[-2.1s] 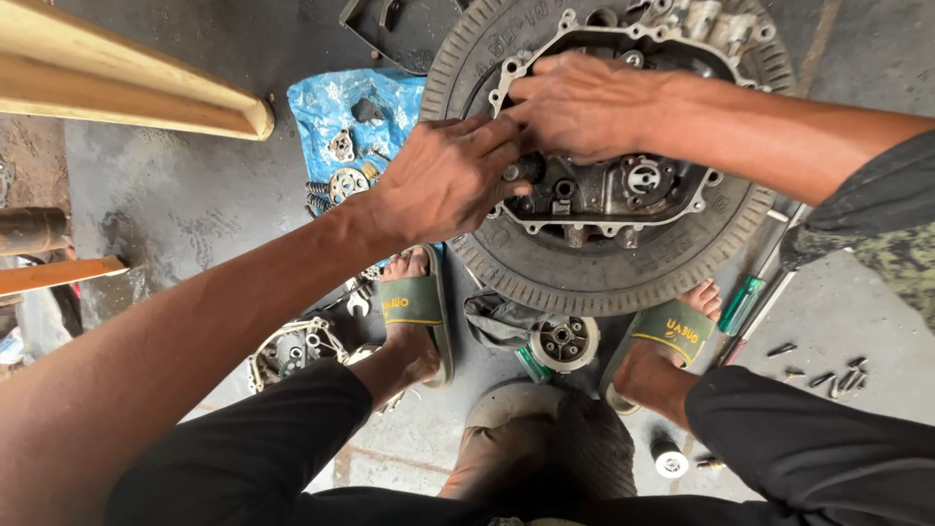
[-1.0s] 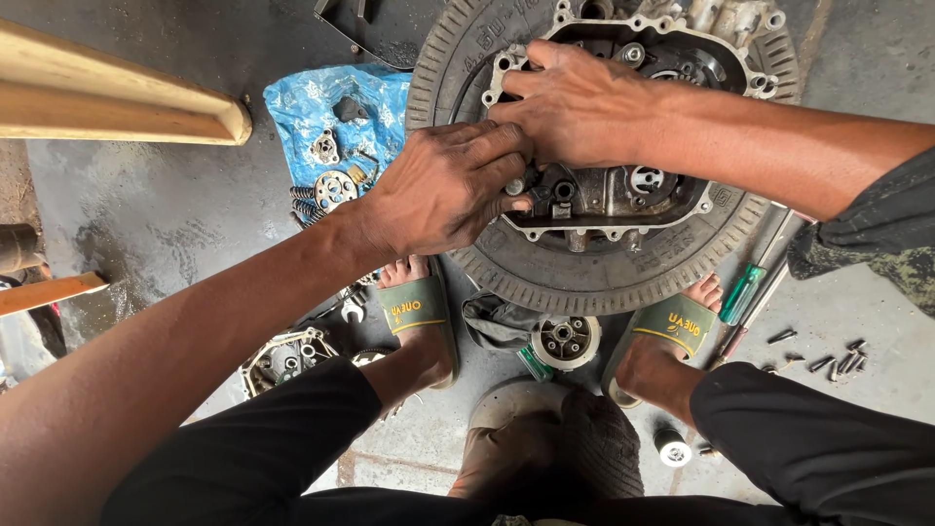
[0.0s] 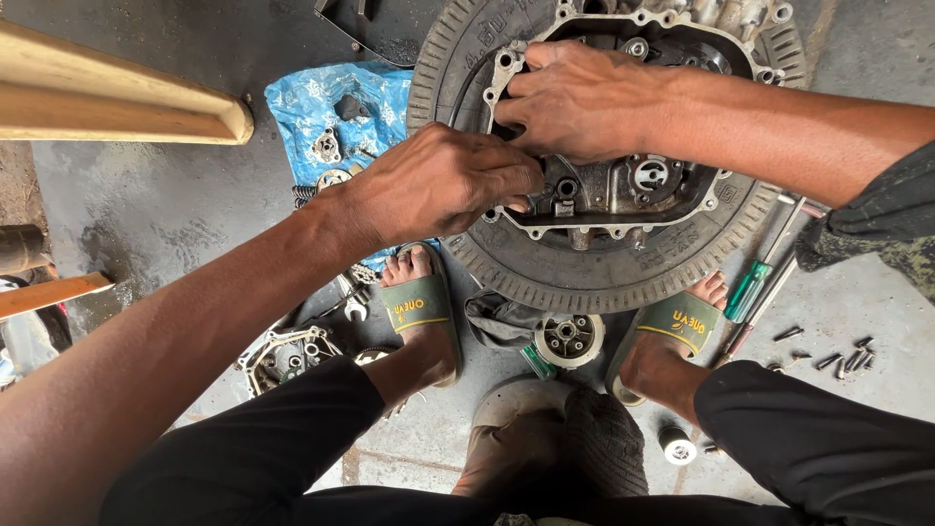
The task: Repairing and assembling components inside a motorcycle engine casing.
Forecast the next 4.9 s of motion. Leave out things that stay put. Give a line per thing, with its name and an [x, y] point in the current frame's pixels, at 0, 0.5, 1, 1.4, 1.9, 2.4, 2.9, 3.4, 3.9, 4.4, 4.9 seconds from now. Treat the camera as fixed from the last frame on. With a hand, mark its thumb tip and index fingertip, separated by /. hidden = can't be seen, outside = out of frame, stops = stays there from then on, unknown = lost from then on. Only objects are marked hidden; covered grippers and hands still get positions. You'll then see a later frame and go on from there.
steel kick-start shaft with gear: [523, 190] [523, 191] [531, 189] [538, 187] [529, 183] [520, 180] [520, 181] [521, 180] [520, 184] [514, 118] [504, 130]
left hand: [505, 188]/[530, 183] [514, 191]/[532, 173] [504, 180]/[540, 176] [460, 191]/[543, 184] [517, 209]/[534, 188] [477, 178]/[535, 171] [477, 174]/[539, 183] [507, 195]/[533, 171] [490, 186]/[536, 180] [514, 131]/[544, 124] [509, 145]/[539, 124]
right hand: [547, 151]/[530, 150] [549, 158]/[522, 139] [555, 152]/[526, 135] [542, 147]/[516, 128] [571, 155]/[577, 143] [552, 178]/[584, 154] [542, 210]/[585, 156] [539, 201]/[580, 150] [553, 148]/[544, 134] [542, 124]/[541, 99] [537, 115]/[532, 99]

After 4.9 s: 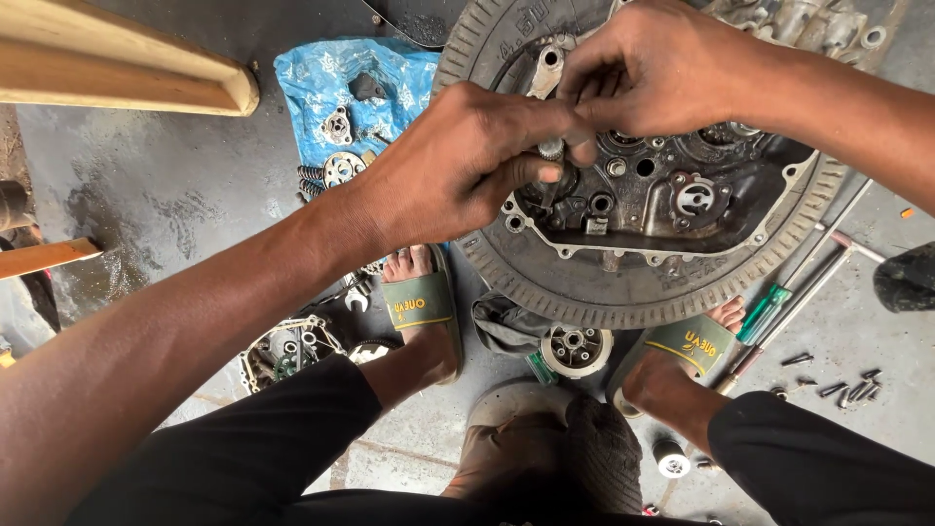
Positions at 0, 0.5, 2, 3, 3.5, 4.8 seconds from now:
steel kick-start shaft with gear: [551, 149] [558, 167] [563, 186] [561, 189] [558, 192] [548, 192]
left hand: [554, 166]/[593, 147] [565, 190]/[581, 162] [554, 211]/[573, 197] [556, 215]/[574, 187] [562, 225]/[570, 184] [525, 199]/[571, 155]
right hand: [577, 121]/[572, 102] [574, 126]/[574, 107] [574, 135]/[575, 107] [593, 196]/[594, 113] [612, 150]/[604, 125] [580, 92]/[587, 81]

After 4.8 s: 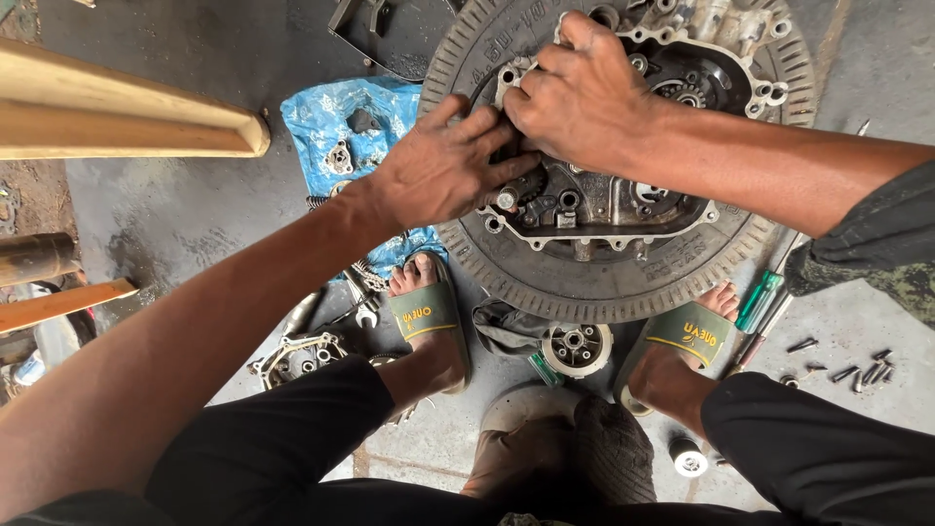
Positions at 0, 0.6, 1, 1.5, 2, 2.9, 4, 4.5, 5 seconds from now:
steel kick-start shaft with gear: [516, 191] [520, 187] [524, 186] [537, 189] [492, 205] [500, 182] [518, 176] [510, 181] hidden
open motorcycle engine casing: [628, 139] [628, 139] [628, 139] [643, 130] [642, 122] [637, 109] [647, 99] [642, 104] [632, 92]
left hand: [496, 199]/[532, 157] [510, 184]/[540, 167] [511, 201]/[542, 175] [497, 188]/[552, 164] [514, 180]/[501, 165] [527, 181]/[521, 154] [504, 171]/[520, 157] [526, 168]/[536, 152] [530, 164]/[534, 146]
right hand: [535, 103]/[540, 93] [571, 107]/[565, 102] [567, 100]/[572, 96] [569, 94]/[570, 73] [474, 214]/[485, 194] [508, 170]/[552, 190] [556, 131]/[572, 176] [527, 169]/[536, 195] [571, 141]/[538, 172]

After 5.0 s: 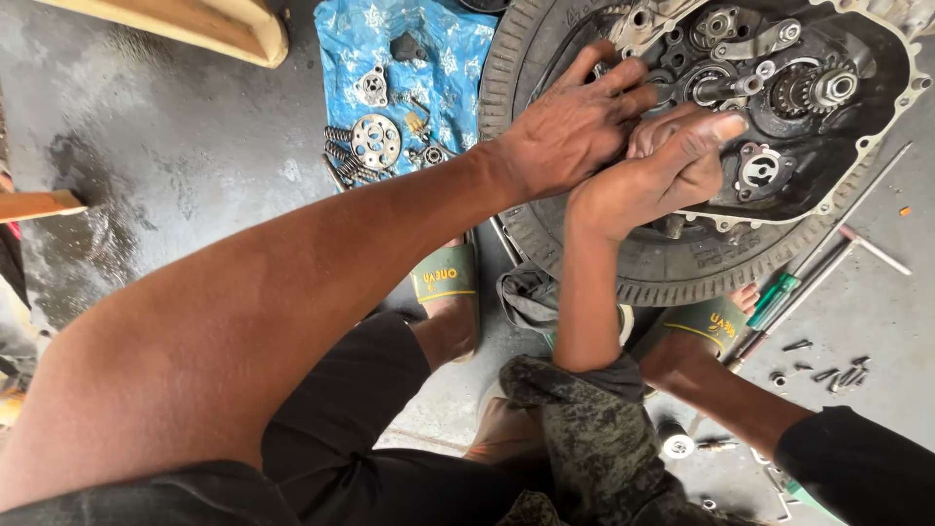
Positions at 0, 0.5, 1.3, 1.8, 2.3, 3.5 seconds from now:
open motorcycle engine casing: [745, 99] [741, 108] [717, 95] [759, 117] [747, 113] [739, 123]
left hand: [627, 152]/[632, 134] [584, 170]/[614, 139] [609, 150]/[623, 125] [621, 162]/[628, 133] [582, 185]/[620, 152] [570, 184]/[601, 152]
right hand: [729, 138]/[655, 164] [693, 131]/[671, 179] [683, 134]/[671, 165] [731, 139]/[656, 179] [690, 153]/[681, 201] [630, 186]/[658, 194]

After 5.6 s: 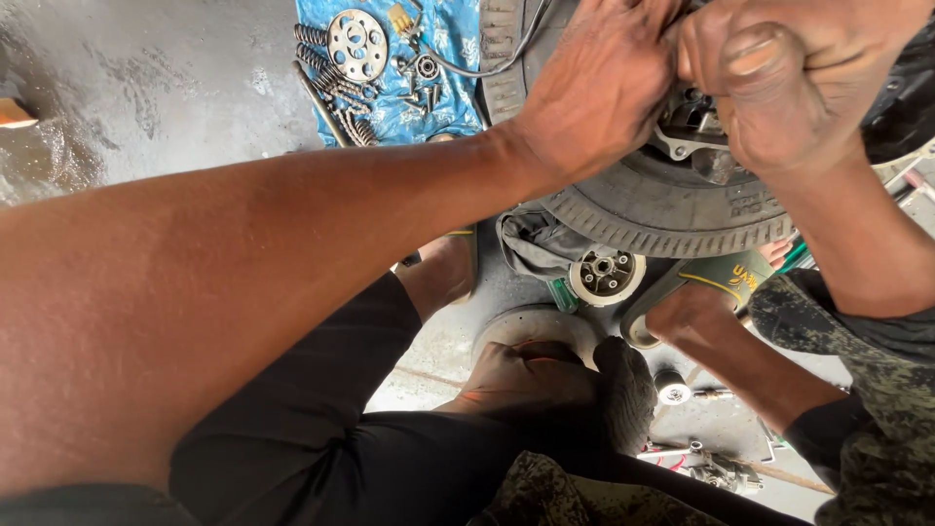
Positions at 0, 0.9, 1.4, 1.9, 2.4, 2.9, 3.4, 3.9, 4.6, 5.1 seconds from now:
steel kick-start shaft with gear: hidden [639, 67] [650, 81] [662, 89] [686, 69] [711, 48] [793, 13] [793, 13] outside [789, 23]
open motorcycle engine casing: [811, 29] [753, 25] [784, 33] [813, 30] [827, 10] [858, 10] [846, 10] [834, 34] [813, 44] [854, 29]
left hand: [661, 83]/[675, 46] [632, 16]/[642, 2] outside outside outside outside outside outside [673, 113]/[684, 93] [667, 106]/[721, 72]
right hand: [762, 76]/[745, 103] [705, 71]/[717, 113] [688, 96]/[708, 137] [704, 84]/[687, 133] [730, 23]/[670, 85] [768, 21]/[717, 100] outside/[897, 21] outside outside outside

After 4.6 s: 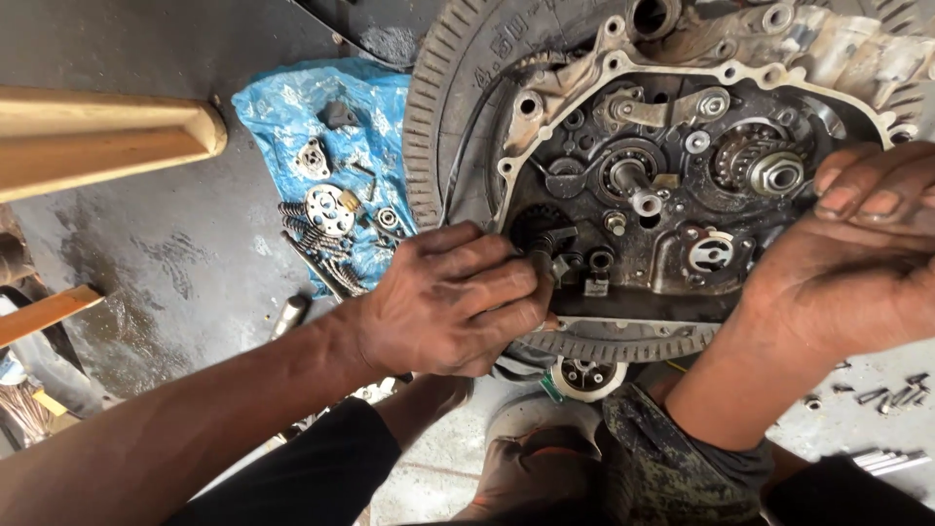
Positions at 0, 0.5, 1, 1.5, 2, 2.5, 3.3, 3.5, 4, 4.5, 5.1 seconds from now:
steel kick-start shaft with gear: [542, 260] [557, 300] [549, 325] [547, 319] [579, 371] [643, 337] [683, 283] [686, 277] [693, 261] [708, 267] [720, 265]
open motorcycle engine casing: [687, 175] [712, 174] [705, 204] [692, 201] [713, 212] [719, 203] [714, 205] [715, 204] [712, 194] [723, 193] [723, 194]
left hand: [531, 308]/[528, 300] [532, 291]/[563, 270] [532, 327]/[563, 310] [458, 167]/[436, 153] [609, 214]/[687, 185] [634, 191]/[654, 179] [639, 197]/[660, 183] [635, 171]/[659, 183] [636, 161]/[675, 168] [633, 154]/[680, 168] [628, 164]/[666, 168]
right hand: outside/[877, 215] outside/[873, 189] [840, 335]/[803, 313] [500, 294]/[493, 309] [493, 317]/[498, 308] [537, 307]/[524, 308] [521, 306]/[518, 320] [519, 295]/[526, 317] [526, 296]/[529, 311] [545, 281]/[544, 308] [568, 280]/[546, 300]

